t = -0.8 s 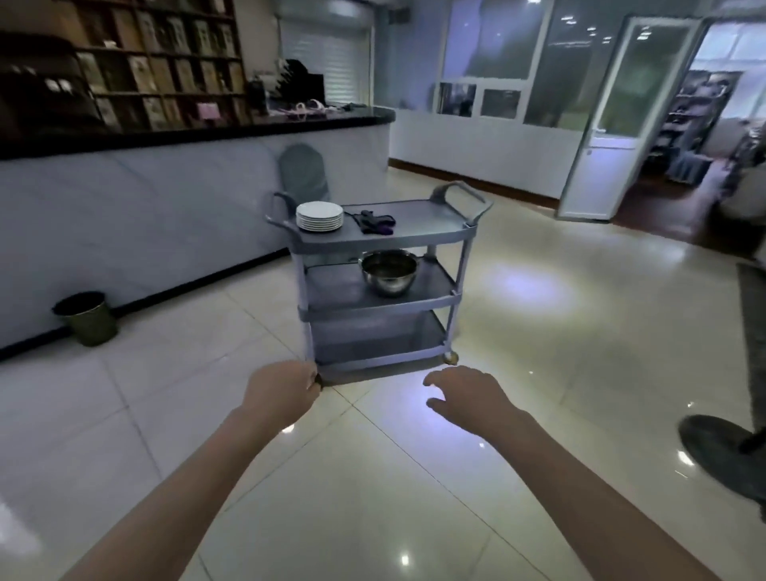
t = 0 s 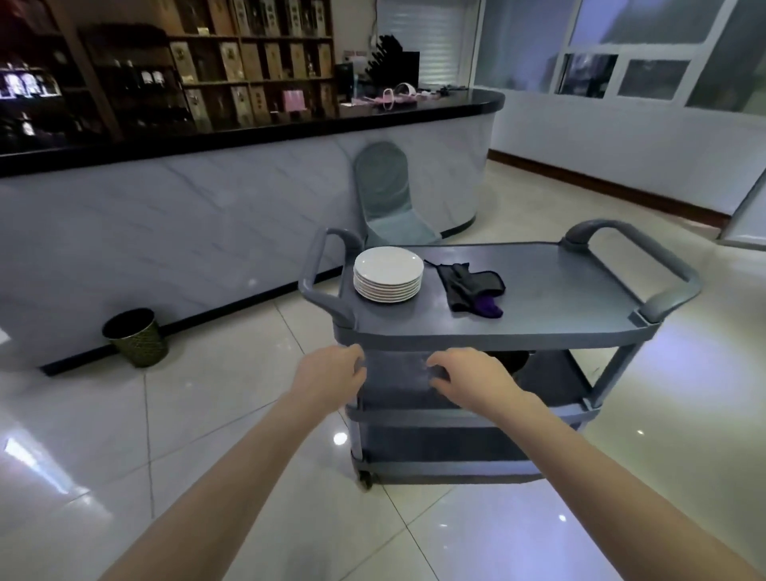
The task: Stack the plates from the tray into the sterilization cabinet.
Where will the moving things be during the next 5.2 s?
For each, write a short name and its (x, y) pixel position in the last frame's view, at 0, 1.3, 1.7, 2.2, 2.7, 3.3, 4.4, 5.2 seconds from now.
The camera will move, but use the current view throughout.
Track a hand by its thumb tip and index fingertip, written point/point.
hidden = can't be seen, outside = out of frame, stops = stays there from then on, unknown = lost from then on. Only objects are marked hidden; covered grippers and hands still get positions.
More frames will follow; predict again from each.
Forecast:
stack of white plates: (388, 273) (388, 275) (388, 276) (393, 261) (445, 259) outside hidden hidden
left hand: (362, 360)/(359, 357) (374, 267)/(363, 252) (378, 271)/(362, 256) (378, 257)/(369, 243) (426, 243)/(439, 225) (651, 573)/(765, 580) unknown
right hand: (431, 377)/(427, 360) (405, 274)/(410, 254) (406, 275)/(409, 252) (411, 256)/(421, 235) (460, 264)/(476, 250) outside unknown

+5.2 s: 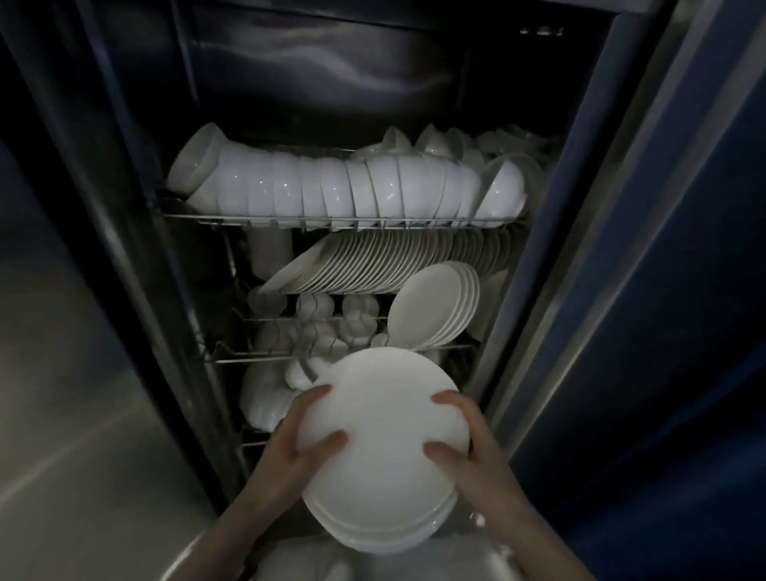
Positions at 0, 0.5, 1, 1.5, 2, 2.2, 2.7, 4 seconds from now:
stack of white plates: (383, 446) (387, 300) (409, 306) (404, 306) (405, 311) (404, 311) (397, 311) (382, 309)
left hand: (342, 438)/(327, 387) (368, 303)/(352, 277) (390, 307)/(373, 286) (390, 311)/(369, 288) (390, 319)/(368, 303) (387, 322)/(370, 305) (379, 324)/(363, 301) (364, 351)/(359, 318)
right hand: (428, 449)/(431, 404) (410, 292)/(410, 263) (424, 278)/(424, 258) (420, 280)/(415, 251) (419, 290)/(422, 253) (413, 291)/(420, 256) (403, 296)/(422, 260) (391, 318)/(400, 292)

